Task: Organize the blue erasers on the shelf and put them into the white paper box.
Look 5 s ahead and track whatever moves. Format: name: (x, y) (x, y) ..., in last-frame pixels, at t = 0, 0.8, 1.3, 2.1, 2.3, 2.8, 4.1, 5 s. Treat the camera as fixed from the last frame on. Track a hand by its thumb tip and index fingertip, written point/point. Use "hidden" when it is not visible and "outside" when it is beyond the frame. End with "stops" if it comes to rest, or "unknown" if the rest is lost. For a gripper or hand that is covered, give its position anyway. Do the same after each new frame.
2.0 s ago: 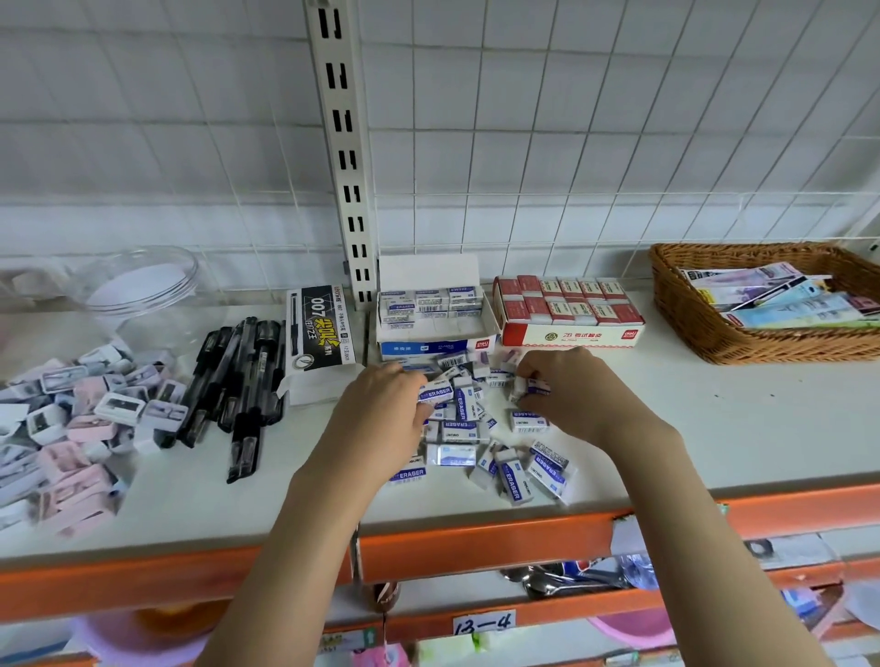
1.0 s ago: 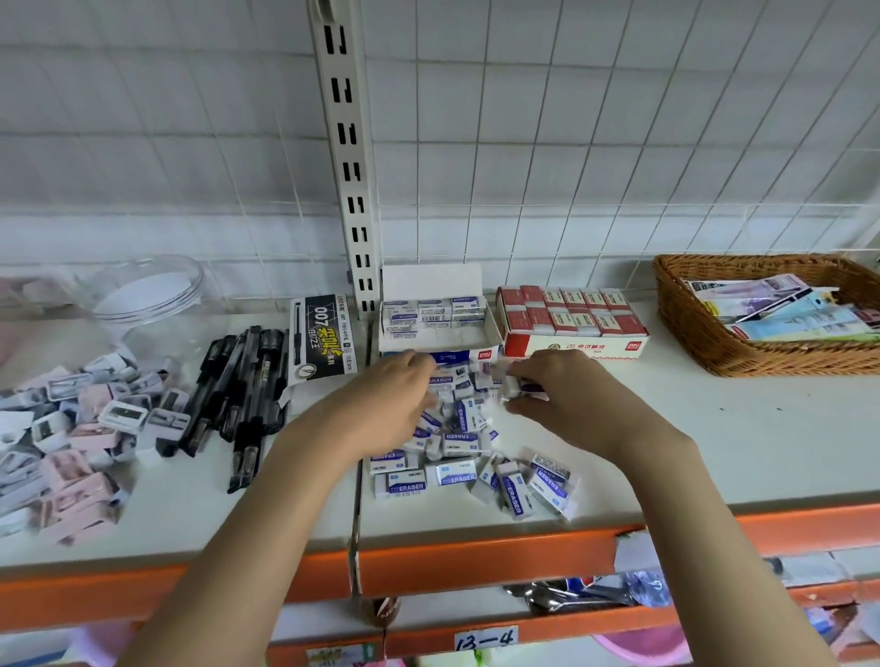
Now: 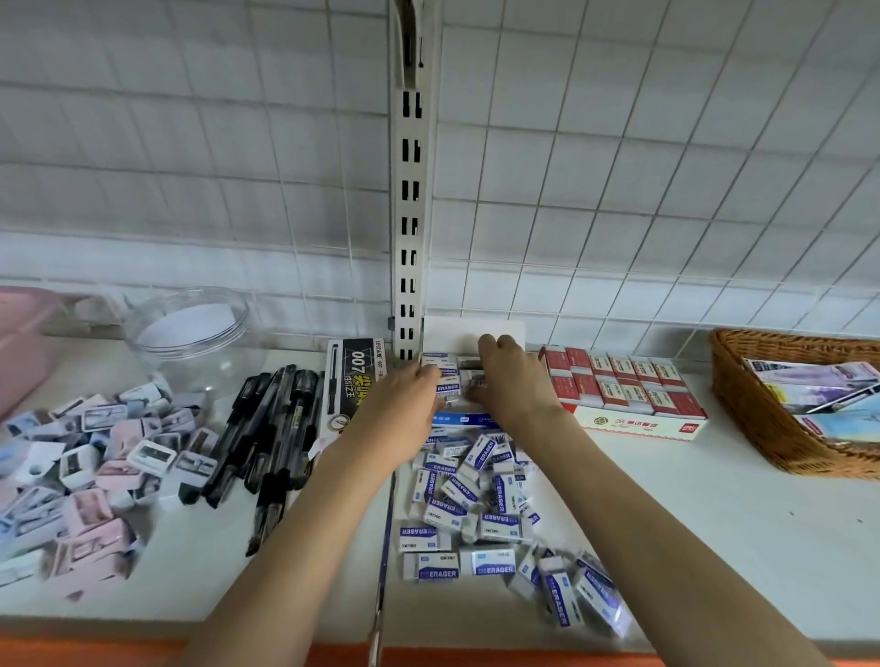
bunch of blue and white erasers: (601, 594) (601, 594) (601, 594) (601, 594) (601, 594) (601, 594) (601, 594) (605, 574)
left hand: (438, 394)/(443, 373) (443, 393)/(441, 373) (445, 387)/(436, 371) (421, 368)/(433, 365) (427, 377)/(437, 362) (442, 386)/(464, 370) (428, 382)/(464, 377) (477, 477)/(488, 428)
right hand: (476, 381)/(483, 352) (488, 372)/(485, 362) (488, 368)/(477, 354) (501, 387)/(495, 394) (501, 386)/(494, 393) (496, 400)/(504, 422) (505, 415)/(503, 429) (574, 576)/(569, 543)

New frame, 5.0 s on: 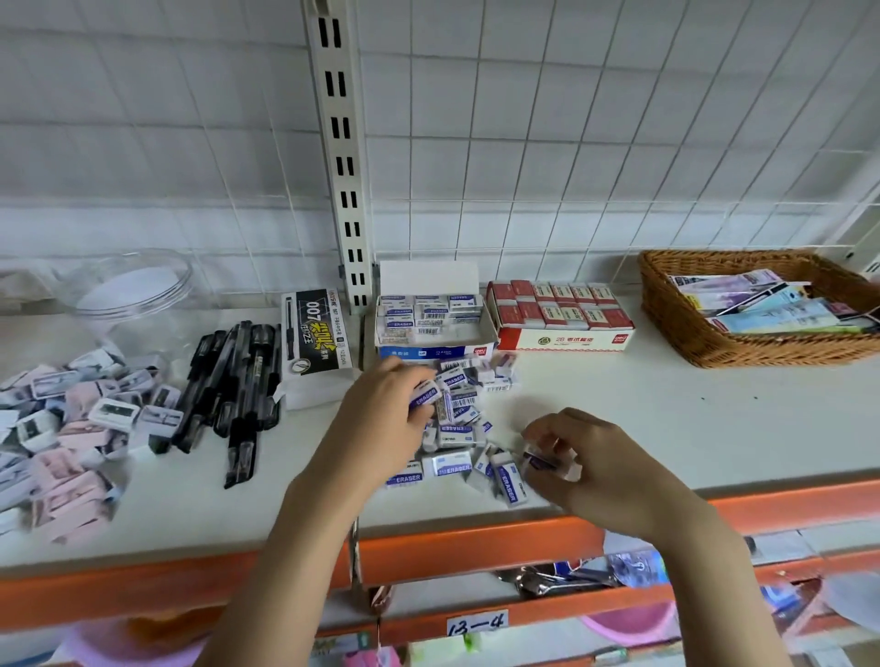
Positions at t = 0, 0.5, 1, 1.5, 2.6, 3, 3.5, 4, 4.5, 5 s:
bunch of blue and white erasers: (424, 395) (459, 460) (460, 458) (477, 421) (422, 417) (415, 406) (404, 324) stops
bunch of blue and white erasers: (547, 461) (525, 419) (526, 426) (525, 400) (517, 448) (516, 450) (476, 293) (451, 313) (461, 313) (461, 311)
left hand: (433, 396)/(439, 354) (460, 451)/(470, 420) (469, 448)/(472, 413) (472, 422)/(479, 382) (438, 420)/(433, 376) (429, 413)/(425, 371) (411, 331)/(409, 295) (419, 334)/(422, 299) (416, 337)/(415, 305) (420, 339)/(415, 307)
right hand: (521, 465)/(515, 439) (527, 425)/(524, 414) (528, 438)/(521, 416) (536, 396)/(519, 379) (508, 451)/(512, 453) (507, 450)/(520, 459) (473, 297)/(479, 299) (471, 312)/(461, 311) (474, 313)/(471, 295) (485, 305)/(469, 287)

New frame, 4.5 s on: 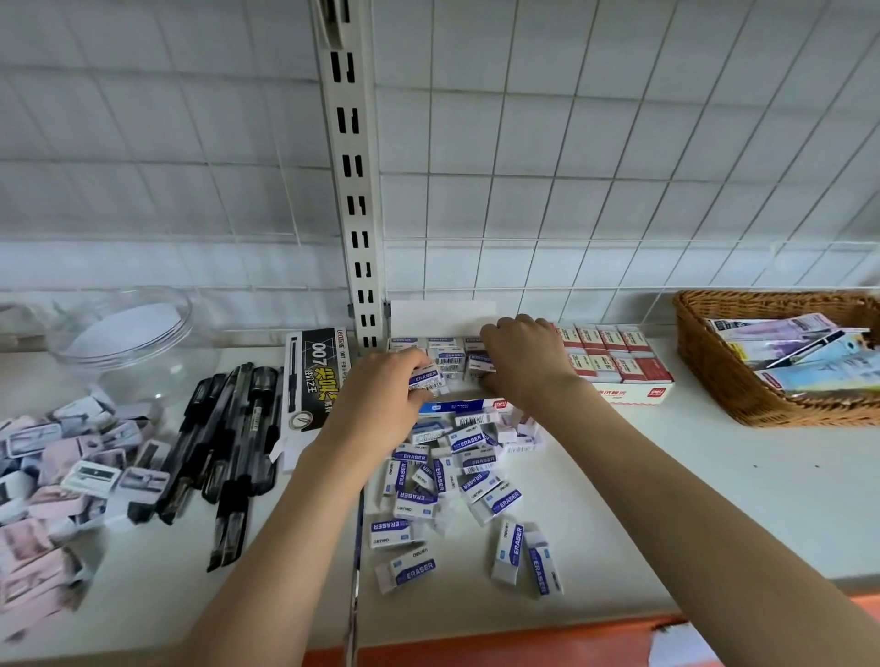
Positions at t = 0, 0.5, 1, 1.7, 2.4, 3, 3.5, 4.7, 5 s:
bunch of blue and white erasers: (424, 377) (421, 376) (442, 362) (458, 374) (451, 364) (449, 365) (450, 377) (413, 383) (413, 383)
left hand: (429, 388)/(429, 352) (433, 391)/(429, 353) (451, 373)/(449, 339) (444, 365)/(461, 351) (441, 373)/(436, 364) (433, 372)/(437, 363) (445, 361)/(478, 361) (419, 408)/(422, 402) (484, 521)/(446, 470)
right hand: (493, 359)/(489, 339) (505, 351)/(488, 330) (480, 361)/(479, 316) (508, 392)/(490, 390) (508, 405)/(492, 390) (523, 432)/(514, 419) (526, 425)/(513, 419) (484, 372)/(479, 384) (527, 434)/(504, 419)

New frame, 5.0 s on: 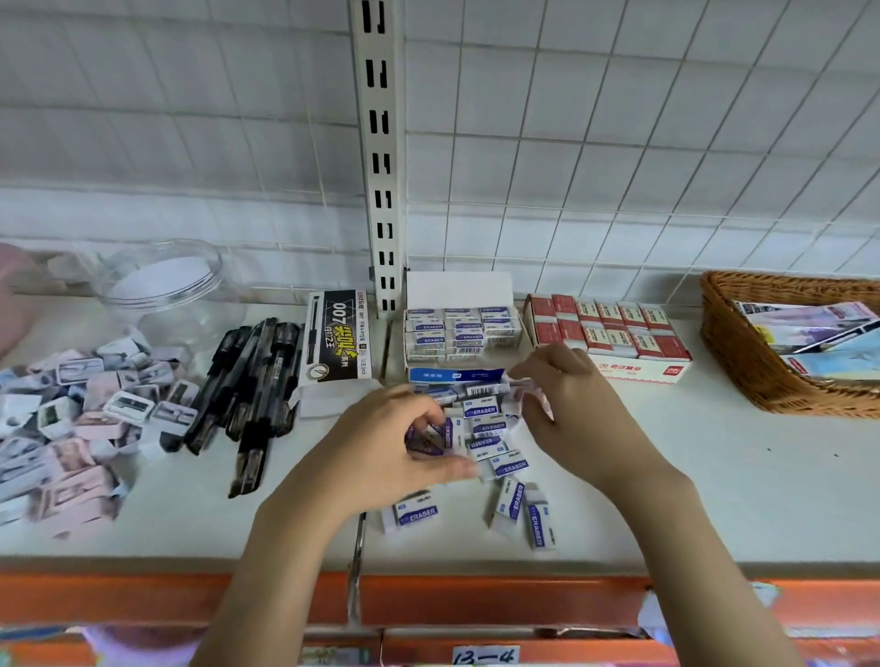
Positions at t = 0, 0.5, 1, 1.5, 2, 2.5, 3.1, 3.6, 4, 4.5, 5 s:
bunch of blue and white erasers: (429, 437) (433, 395) (458, 416) (416, 435) (405, 470) (404, 466) (435, 459) (439, 333) (450, 345) (469, 345) (465, 344)
bunch of blue and white erasers: (523, 391) (516, 414) (567, 415) (549, 426) (518, 459) (526, 466) (529, 464) (527, 323) (492, 342) (495, 342) (503, 344)
left hand: (486, 471)/(454, 426) (444, 389)/(437, 372) (465, 409)/(460, 390) (411, 433)/(422, 418) (411, 455)/(403, 441) (413, 468)/(409, 439) (451, 473)/(439, 448) (452, 347)/(452, 322) (424, 346)/(439, 337) (424, 329)/(441, 329) (428, 347)/(436, 338)
right hand: (537, 400)/(515, 385) (526, 429)/(511, 407) (553, 413)/(546, 390) (529, 413)/(539, 415) (497, 451)/(481, 424) (500, 468)/(491, 427) (504, 467)/(493, 432) (515, 324)/(515, 311) (491, 344)/(491, 330) (496, 342)/(488, 314) (506, 339)/(496, 314)

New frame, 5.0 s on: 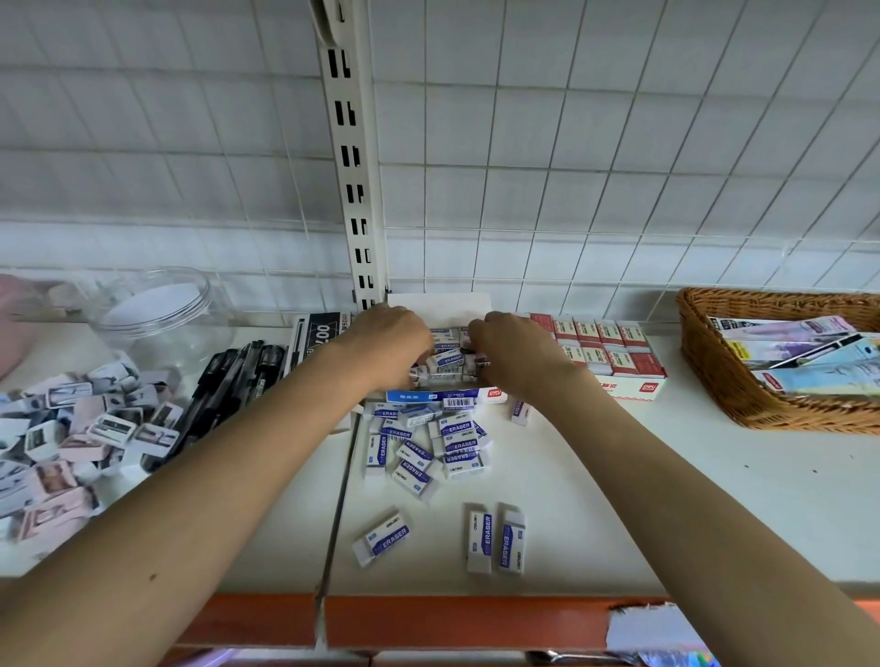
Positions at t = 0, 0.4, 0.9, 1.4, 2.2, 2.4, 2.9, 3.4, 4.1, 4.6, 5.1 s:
bunch of blue and white erasers: hidden hidden hidden hidden hidden hidden hidden hidden (378, 449) (379, 461) (417, 483)
bunch of blue and white erasers: (459, 440) (459, 440) (459, 440) (459, 440) (459, 440) (459, 440) (459, 440) (459, 440) (459, 440) (455, 448) (478, 463)
left hand: (406, 367)/(415, 358) (398, 372)/(408, 356) (395, 374)/(409, 371) (437, 358)/(427, 348) (419, 378)/(404, 358) (395, 369)/(394, 361) (400, 372)/(422, 360) (418, 376)/(430, 381) (398, 401)/(388, 395) (382, 450)/(387, 413) (421, 480)/(451, 454)
right hand: (483, 357)/(473, 333) (479, 355)/(484, 343) (495, 351)/(486, 335) (485, 354)/(482, 335) (472, 350)/(482, 355) (465, 350)/(479, 370) (481, 367)/(502, 401) (487, 368)/(496, 399) (483, 380)/(481, 382) (458, 445)/(442, 420) (495, 463)/(485, 445)

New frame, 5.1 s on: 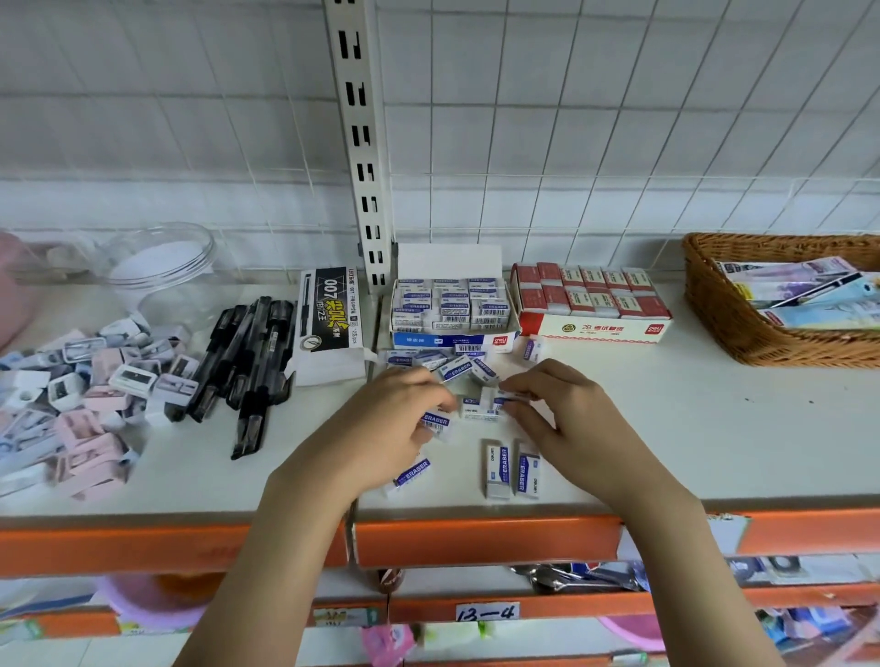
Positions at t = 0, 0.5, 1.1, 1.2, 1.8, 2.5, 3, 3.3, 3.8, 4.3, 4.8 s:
bunch of blue and white erasers: (435, 422) (400, 397) (428, 403) (420, 405) (415, 402) (450, 298) (458, 319) stops
bunch of blue and white erasers: (492, 403) (500, 397) (489, 358) (484, 356) (488, 372) (484, 307) stops
left hand: (438, 419)/(466, 394) (419, 400)/(419, 357) (436, 407)/(450, 374) (428, 409)/(438, 375) (420, 409)/(407, 399) (452, 307)/(449, 295) (432, 307)/(437, 309) (432, 309)/(442, 312) (452, 319)/(440, 313) (436, 302)/(454, 293) (440, 308)/(446, 303)
right hand: (509, 400)/(499, 385) (489, 404)/(490, 383) (484, 354)/(485, 346) (475, 356)/(483, 351) (480, 375)/(493, 373) (487, 313)/(492, 306) (498, 313)/(494, 293) (505, 317)/(499, 294) stops

